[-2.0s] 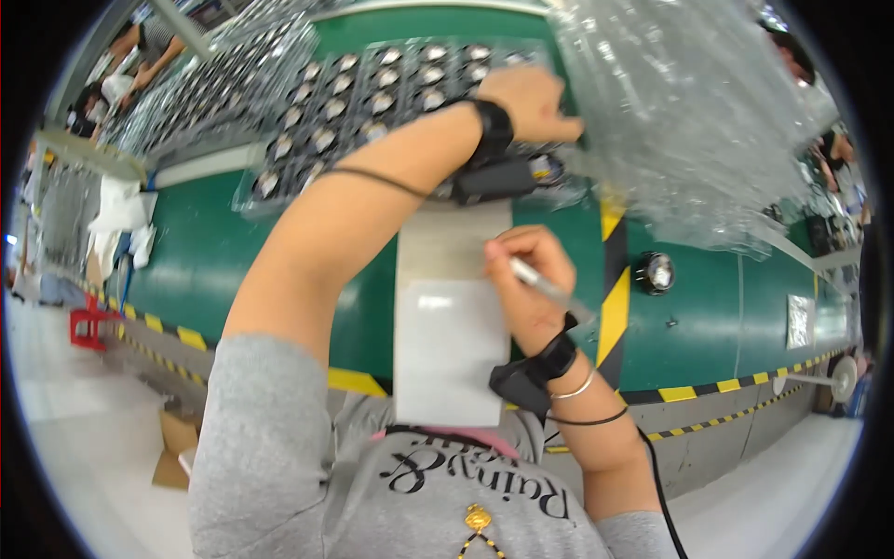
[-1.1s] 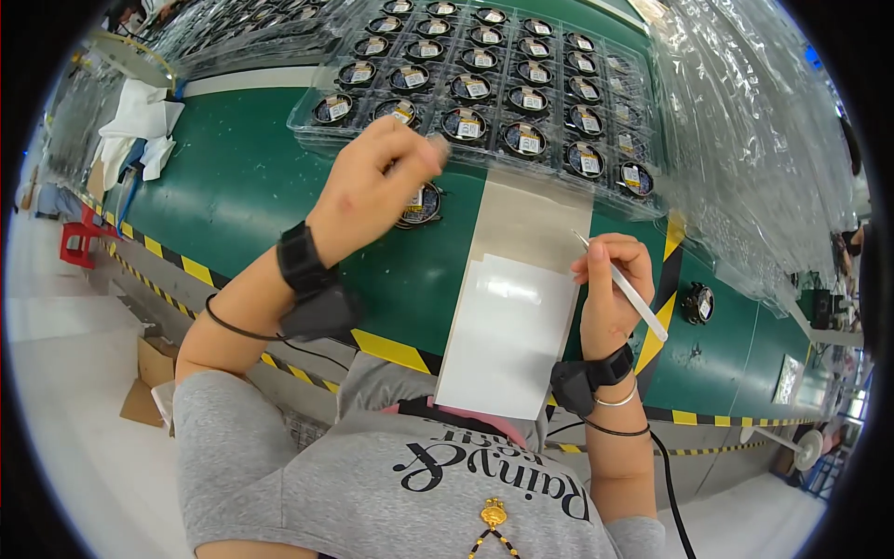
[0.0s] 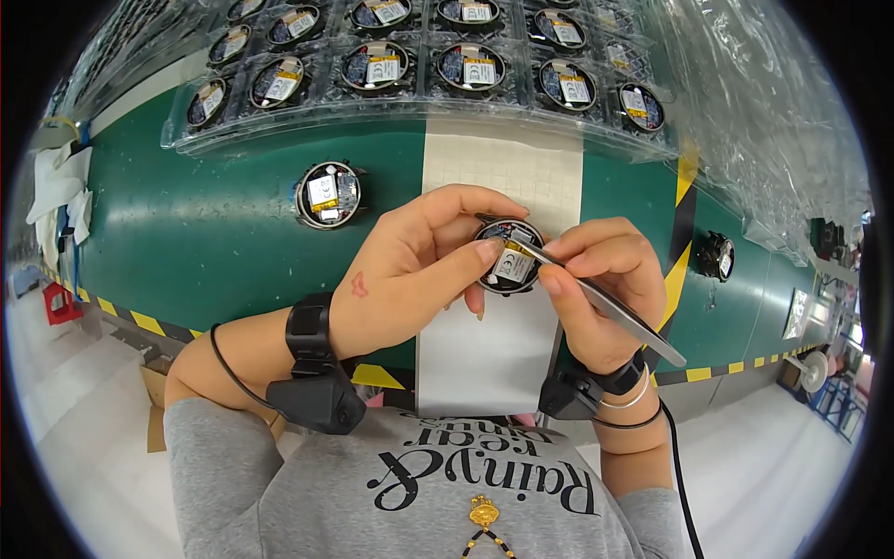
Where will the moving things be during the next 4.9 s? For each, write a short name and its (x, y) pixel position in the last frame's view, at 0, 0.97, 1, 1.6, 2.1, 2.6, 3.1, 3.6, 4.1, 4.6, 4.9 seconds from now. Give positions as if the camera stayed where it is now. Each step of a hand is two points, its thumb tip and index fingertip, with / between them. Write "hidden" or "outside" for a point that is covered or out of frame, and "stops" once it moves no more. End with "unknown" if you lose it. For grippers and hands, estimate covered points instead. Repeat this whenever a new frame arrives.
metal tweezers: (598, 298) (586, 302) (591, 299) (576, 308) (596, 296) (595, 299) (598, 298) (655, 243) (640, 252) (641, 252) (653, 271)
open round watch case: (508, 257) (508, 247) (508, 249) (507, 252) (508, 255) (507, 258) (508, 259) (486, 226) (497, 244) stops
left hand: (499, 246)/(518, 214) (505, 255)/(519, 212) (506, 253)/(520, 211) (504, 250)/(522, 206) (495, 237)/(525, 214) (498, 241)/(525, 218) (494, 245)/(525, 216) (477, 220)/(495, 187) (486, 243)/(501, 216) (490, 242)/(507, 211) (492, 243)/(515, 207)
right hand: (536, 276)/(575, 264) (532, 272)/(566, 262) (534, 270)/(567, 260) (525, 279)/(556, 267) (540, 263)/(571, 255) (536, 263)/(566, 260) (551, 265)/(581, 261) (603, 210)/(612, 214) (580, 231)/(592, 237) (586, 233)/(598, 240) (611, 242)/(624, 252)

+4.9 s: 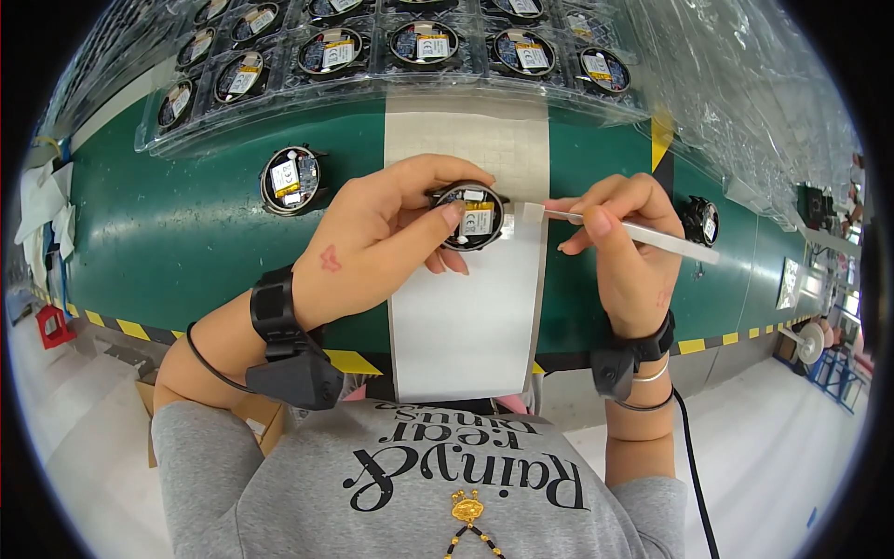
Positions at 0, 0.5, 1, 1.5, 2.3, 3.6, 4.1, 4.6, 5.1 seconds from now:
metal tweezers: (631, 232) (583, 237) (580, 244) (576, 253) (560, 281) (576, 252) (569, 255) (564, 260) (566, 213)
open round watch case: (469, 215) (468, 224) (469, 226) (466, 230) (469, 232) (475, 239) (477, 236) (476, 237) (465, 240)
small gray adhesive patch: (528, 212) (478, 200) (474, 203) (471, 207) (472, 208) hidden hidden hidden hidden
left hand: (457, 215)/(481, 177) (459, 215)/(493, 192) (460, 218)/(493, 196) (457, 215)/(489, 202) (462, 215)/(493, 202) (484, 212)/(507, 204) (483, 214)/(508, 206) (484, 215)/(509, 206) (478, 218)/(499, 209)
right hand: (583, 204)/(598, 215) (536, 212)/(554, 212) (524, 226)/(552, 219) (516, 232)/(544, 223) (499, 247)/(535, 246) (523, 216)/(537, 208) (520, 216)/(533, 207) (525, 212)/(535, 201) (546, 190)/(550, 177)

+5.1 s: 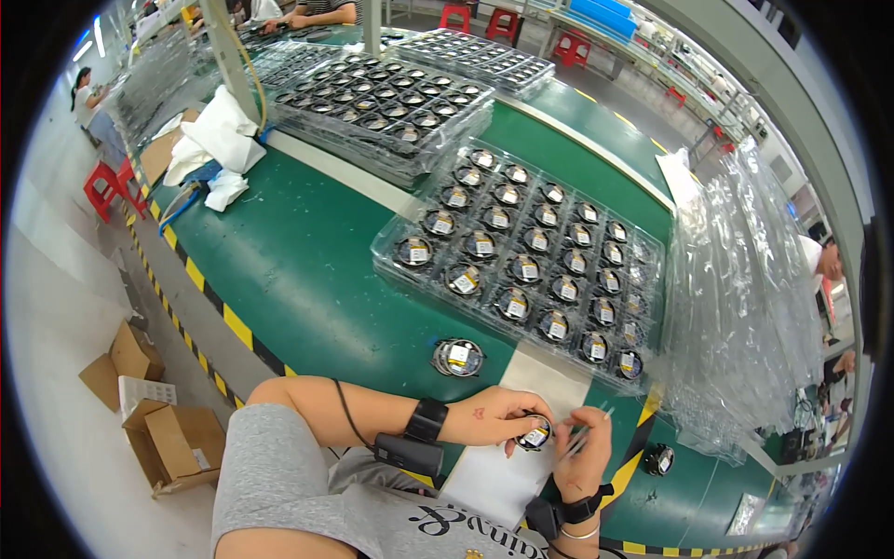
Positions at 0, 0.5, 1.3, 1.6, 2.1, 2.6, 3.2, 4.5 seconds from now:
metal tweezers: (581, 436) (578, 454) (566, 467) (568, 453) (589, 467) (608, 446) (581, 452) (594, 450)
open round watch case: (531, 430) (579, 399) hidden hidden hidden (639, 335) stops
open round watch case: (630, 363) (630, 363) (630, 363) (630, 363) (644, 369) (542, 410) (543, 422) (544, 425)
left hand: (540, 423)/(548, 423) (580, 396)/(596, 378) (634, 359)/(642, 350) (626, 366)/(637, 356) (649, 371)/(647, 352) (546, 409)/(556, 399) (546, 412)/(556, 408) (546, 415)/(560, 409)
right hand: (576, 421)/(580, 415) (573, 422)/(581, 413) (564, 428)/(575, 416) (563, 422)/(574, 411) (588, 430)/(584, 413) (599, 431)/(597, 413) (562, 439)/(574, 432) (586, 438)/(587, 436)

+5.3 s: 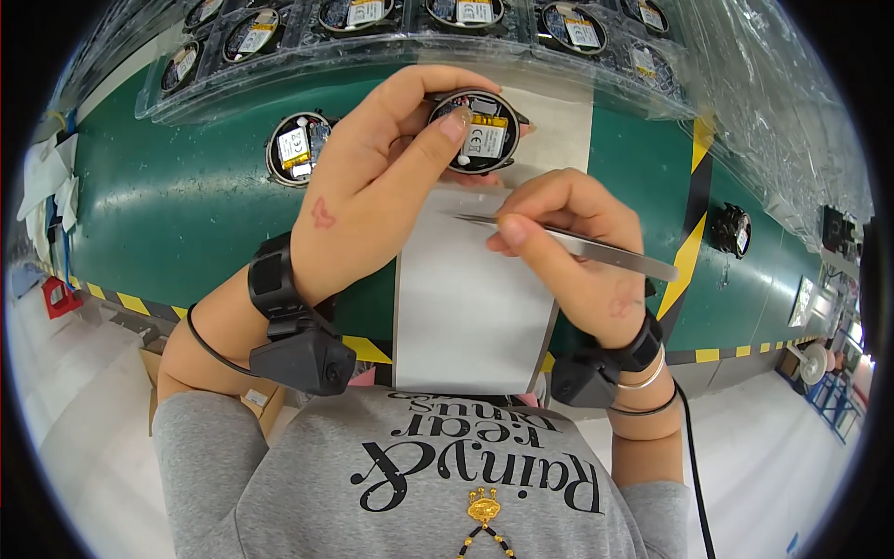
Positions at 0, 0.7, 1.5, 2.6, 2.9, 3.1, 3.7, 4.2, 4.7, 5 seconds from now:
metal tweezers: (573, 243) (540, 234) (616, 206) (599, 219) (596, 221) (598, 222) (591, 224) (581, 242) (610, 217) (628, 220)
open round watch case: (474, 131) (473, 115) (498, 161) (492, 166) (489, 166) (490, 165) (487, 165) (482, 167) (515, 163) (502, 155)
small gray adhesive patch: hidden hidden (513, 135) (500, 137) (498, 137) (498, 136) (496, 137) (492, 138) hidden hidden
left hand: (465, 120)/(493, 92) (458, 99)/(483, 83) (468, 137)/(509, 110) (474, 136)/(515, 118) (474, 135)/(515, 117) (472, 133)/(516, 116) (473, 131)/(512, 120) (475, 140)/(511, 131) (514, 139)/(537, 133) (494, 126)/(522, 124)
right hand: (513, 224)/(524, 223) (463, 213)/(478, 210) (597, 189)/(597, 178) (565, 197)/(576, 183) (560, 198)/(573, 184) (560, 199)/(574, 184) (547, 197)/(565, 183) (525, 204)/(557, 190) (583, 200)/(595, 180) (601, 179)/(601, 164)

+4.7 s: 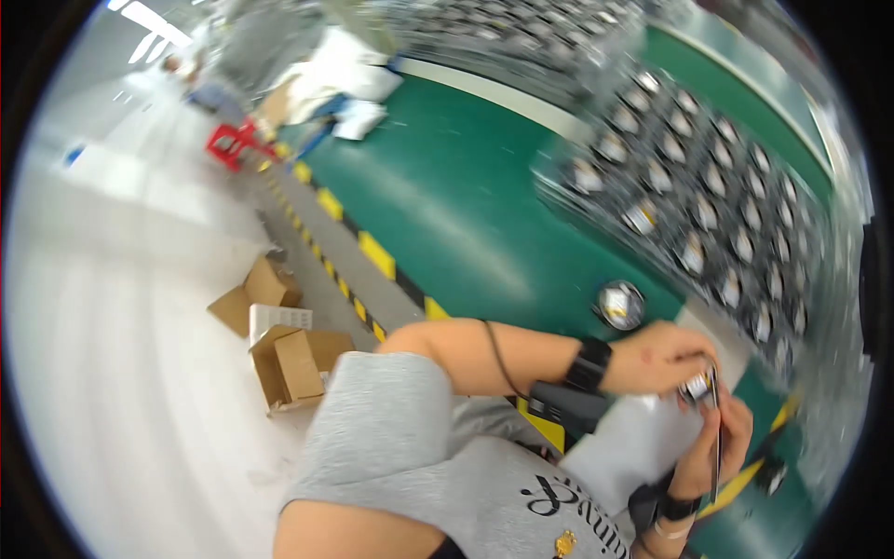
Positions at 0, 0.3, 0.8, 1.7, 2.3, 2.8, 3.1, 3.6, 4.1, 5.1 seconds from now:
metal tweezers: (717, 433) (723, 439) (711, 428) (680, 427) (679, 427) (681, 427) (683, 437) (662, 431) (659, 434) (657, 419)
open round watch case: (696, 383) (692, 373) (726, 317) (698, 352) (697, 355) (697, 352) (706, 367) (775, 366) (785, 353) (785, 353)
left hand: (703, 371)/(711, 371) (698, 358)/(707, 361) (719, 364)/(748, 302) (697, 385)/(709, 332) (698, 387)/(711, 337) (693, 384)/(707, 335) (701, 396)/(719, 348) (764, 384)/(789, 344) (692, 341)/(722, 311) (726, 356)/(768, 324)
right hand: (709, 418)/(721, 410) (724, 411)/(728, 402) (707, 398)/(713, 394) (670, 398)/(677, 394) (669, 398)/(677, 391) (669, 396)/(677, 388) (674, 403)/(681, 394) (661, 398)/(670, 390) stops

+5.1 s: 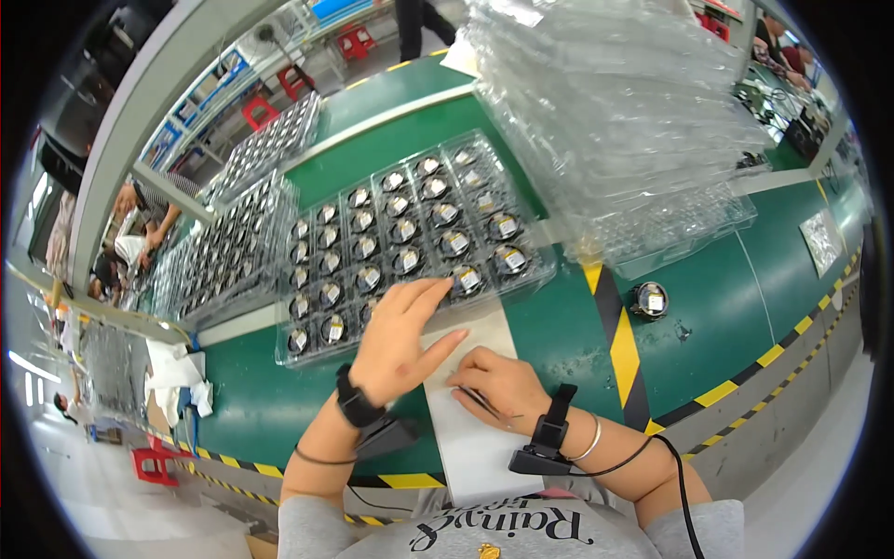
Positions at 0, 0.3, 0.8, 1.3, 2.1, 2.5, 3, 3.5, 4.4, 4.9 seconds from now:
metal tweezers: (479, 401) (476, 409) (491, 402) (495, 399) (504, 385) (501, 386) (504, 383) (503, 382) (504, 382) (514, 363)
open round watch case: hidden hidden (373, 377) (374, 371) (447, 374) (449, 382) (450, 382) (451, 383) (452, 385) (443, 381)
left hand: (453, 329)/(448, 282) (509, 292)/(512, 250) (375, 395)/(372, 360) (392, 383)/(369, 341) (436, 372)/(445, 349) (440, 375)/(455, 358) (442, 378)/(456, 360) (443, 381)/(456, 362) (445, 380)/(459, 364) (433, 376)/(446, 356)
right hand: (459, 389)/(456, 383) (461, 395)/(457, 386) (467, 388)/(460, 380) (471, 388)/(461, 379) (473, 387)/(472, 369) (472, 385)/(473, 374) (470, 384)/(473, 371) (470, 385)/(472, 374) (469, 384)/(473, 373) (481, 358)/(488, 357)

